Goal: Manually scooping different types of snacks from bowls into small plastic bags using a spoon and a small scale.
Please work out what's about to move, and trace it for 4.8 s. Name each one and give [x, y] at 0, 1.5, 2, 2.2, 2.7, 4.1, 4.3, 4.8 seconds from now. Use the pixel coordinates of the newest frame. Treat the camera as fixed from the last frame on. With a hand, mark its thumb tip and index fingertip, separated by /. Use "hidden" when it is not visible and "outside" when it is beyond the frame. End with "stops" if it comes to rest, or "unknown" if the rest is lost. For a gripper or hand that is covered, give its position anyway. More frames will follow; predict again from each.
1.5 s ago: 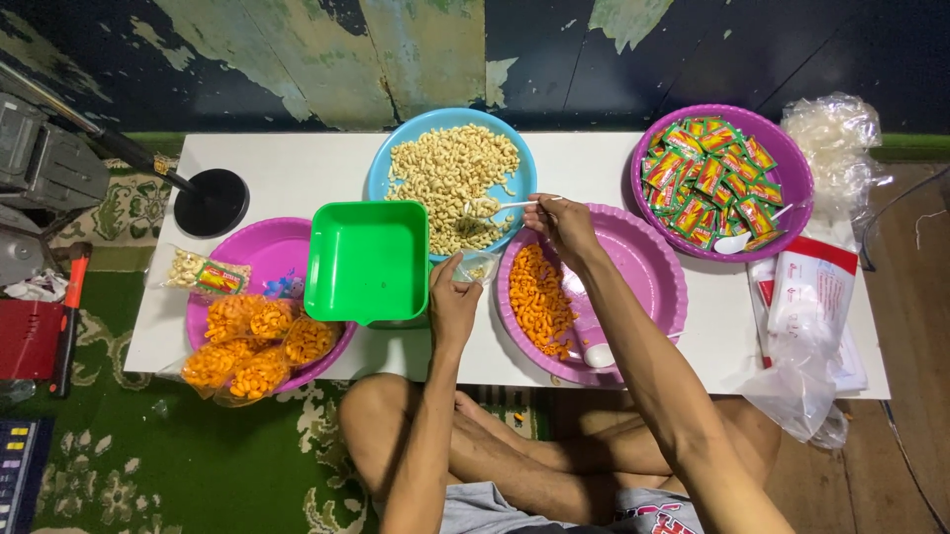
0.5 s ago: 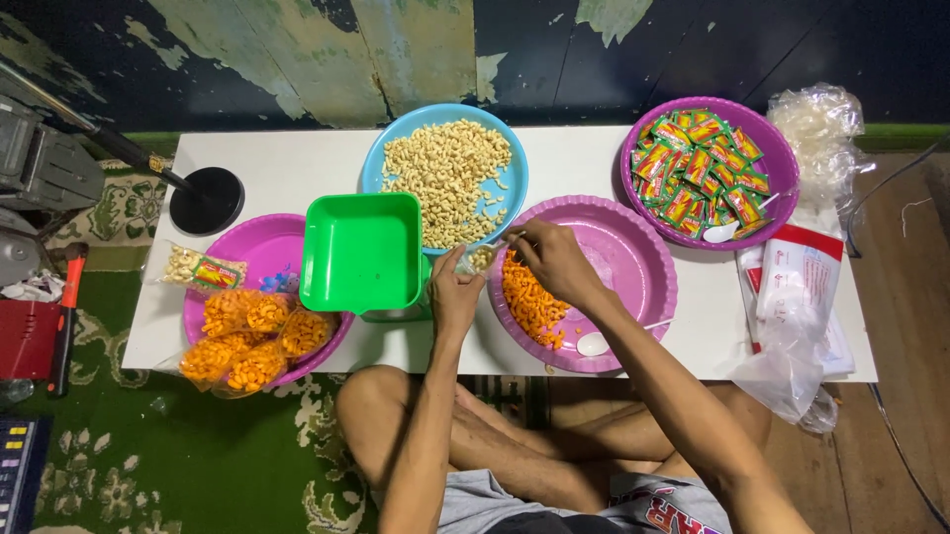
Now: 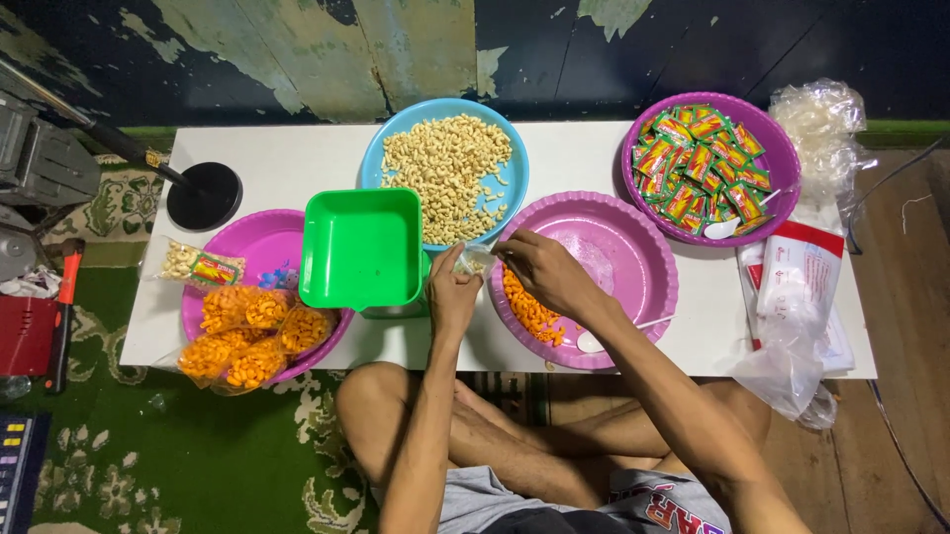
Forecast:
translucent white plastic spoon: [488, 254] [500, 196] [492, 200] [495, 195] [505, 189] [488, 257] [484, 276] [485, 288]
small clear plastic bag: [472, 263] [468, 265] [469, 264] [469, 263] [469, 257] [472, 269] [473, 277] [473, 290]
left hand: [478, 281]/[463, 245] [468, 287]/[454, 251] [468, 285]/[452, 250] [469, 282]/[454, 247] [473, 274]/[456, 241] [480, 286]/[465, 250] [479, 298]/[466, 261] [477, 311]/[465, 271]
right hand: [505, 261]/[494, 252] [496, 189]/[498, 202] [513, 189]/[499, 192] [527, 181]/[514, 183] [542, 174]/[528, 178] [504, 262]/[495, 258] [497, 289]/[491, 285] [499, 297]/[497, 296]

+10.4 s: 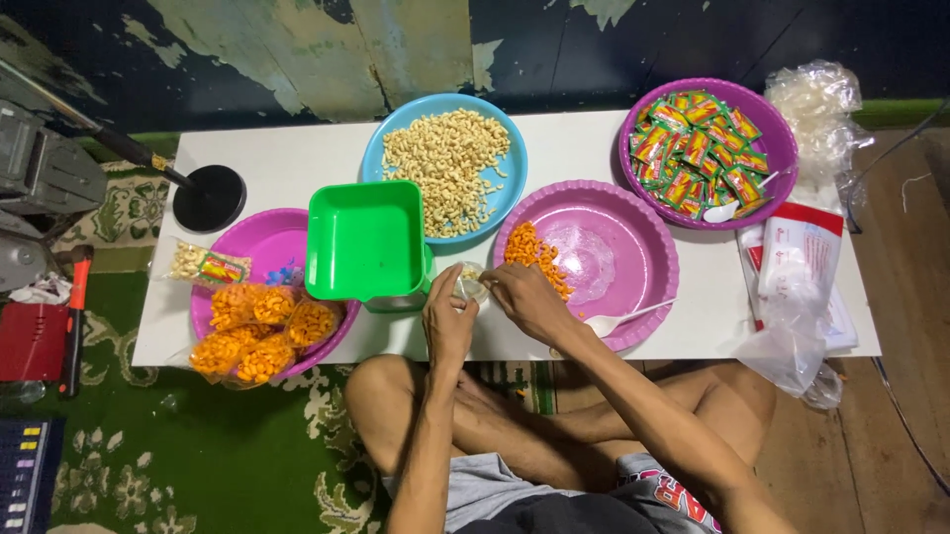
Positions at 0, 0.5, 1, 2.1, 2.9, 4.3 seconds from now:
translucent white plastic spoon: [479, 280] [520, 179] [483, 192] [508, 187] [491, 246] [480, 267]
small clear plastic bag: [471, 285] [470, 277] [472, 273] [471, 263] [475, 265] [468, 274]
left hand: [473, 305]/[462, 266] [467, 299]/[456, 259] [467, 293]/[455, 254] [477, 281]/[460, 247] [486, 283]/[465, 250] [472, 296]/[460, 257]
right hand: [493, 285]/[486, 283] [529, 161]/[522, 179] [495, 177]/[487, 189] [548, 167]/[533, 173] [506, 250]/[495, 244] [497, 274]/[493, 271]

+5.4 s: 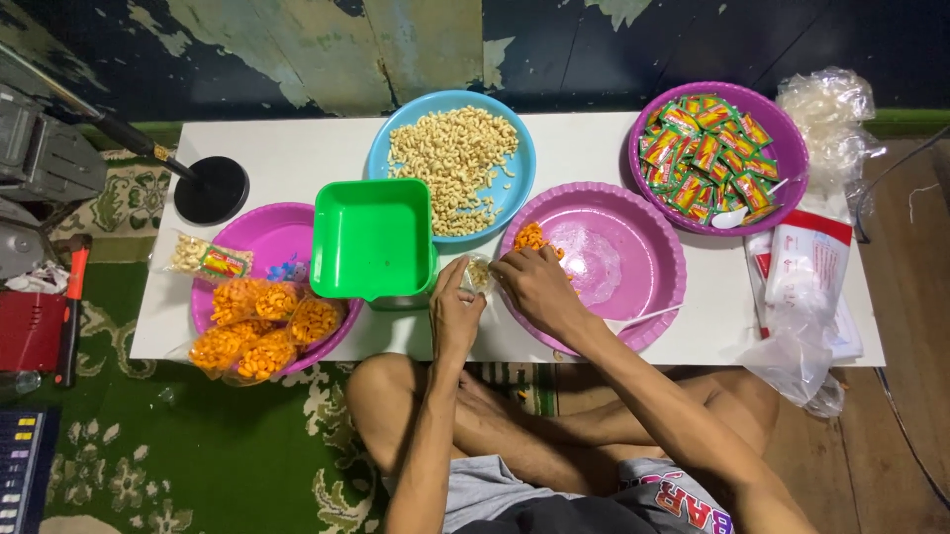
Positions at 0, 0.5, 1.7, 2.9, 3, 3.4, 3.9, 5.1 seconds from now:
translucent white plastic spoon: [488, 270] [490, 269] [509, 190] [512, 186] [518, 189] [522, 237] [492, 264] [487, 270]
right hand: [499, 277]/[494, 273] [504, 277]/[495, 270] [500, 184]/[502, 198] [549, 172]/[535, 178] [554, 173]/[539, 178] [550, 214]/[544, 228] [502, 270]/[500, 269] [501, 274]/[493, 270]

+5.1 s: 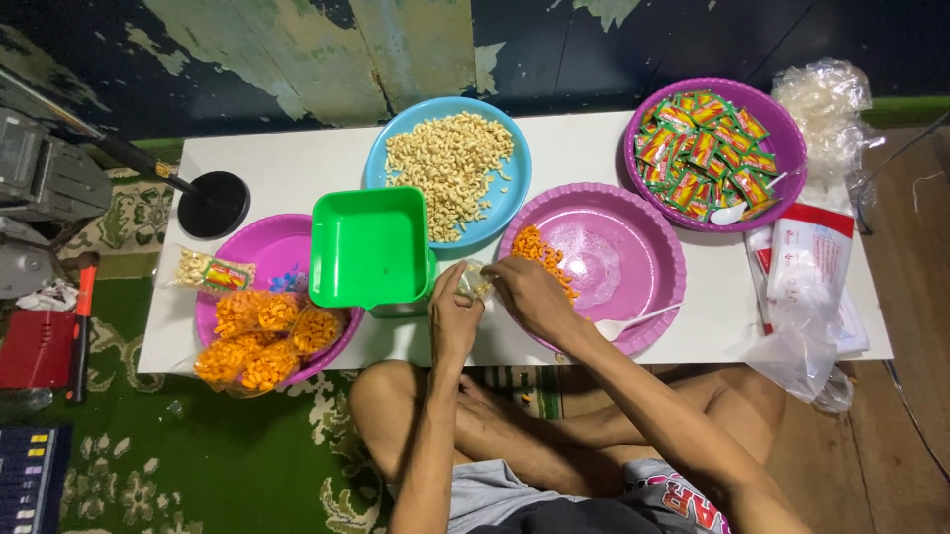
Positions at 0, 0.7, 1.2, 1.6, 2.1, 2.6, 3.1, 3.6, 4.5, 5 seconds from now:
translucent white plastic spoon: [482, 276] [489, 275] [488, 274] [489, 273] [513, 244] [511, 183] [475, 198] [493, 191] [511, 246] [486, 268]
left hand: [478, 306]/[466, 264] [482, 305]/[470, 264] [480, 306]/[470, 265] [479, 304]/[467, 262] [473, 302]/[463, 260] [465, 289]/[462, 261] [467, 290]/[463, 259] [467, 287]/[466, 263] [466, 287]/[461, 265] [472, 293]/[466, 265]
right hand: [496, 279]/[488, 276] [503, 281]/[498, 277] [503, 279]/[495, 276] [505, 281]/[494, 273] [543, 229]/[534, 241] [523, 169]/[516, 177] [482, 187]/[473, 195] [523, 181]/[509, 182] [537, 224]/[530, 237] [493, 268]/[495, 272]

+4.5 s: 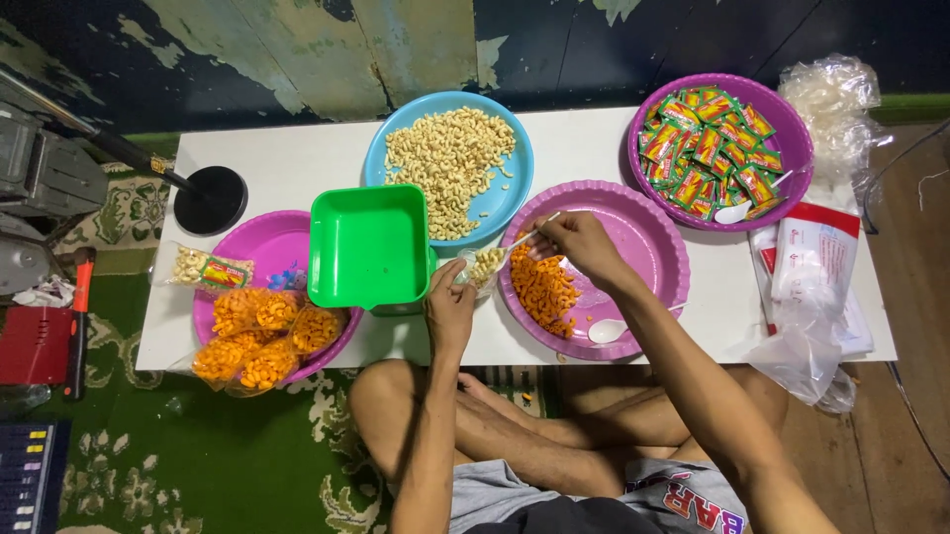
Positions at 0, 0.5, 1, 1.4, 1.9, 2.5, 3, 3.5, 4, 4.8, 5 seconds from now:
translucent white plastic spoon: [515, 245] [489, 268] [487, 273] [491, 272] [491, 272] [492, 273] [493, 278] [513, 260] [515, 185] [487, 198] [495, 194]
right hand: [542, 222]/[534, 235] [497, 268]/[499, 271] [497, 276]/[497, 274] [506, 274]/[497, 273] [505, 272]/[497, 272] [508, 275]/[501, 273] [509, 287]/[498, 283] [528, 253]/[521, 257] [511, 172]/[511, 187] [502, 189]/[492, 193] [520, 183]/[508, 186]

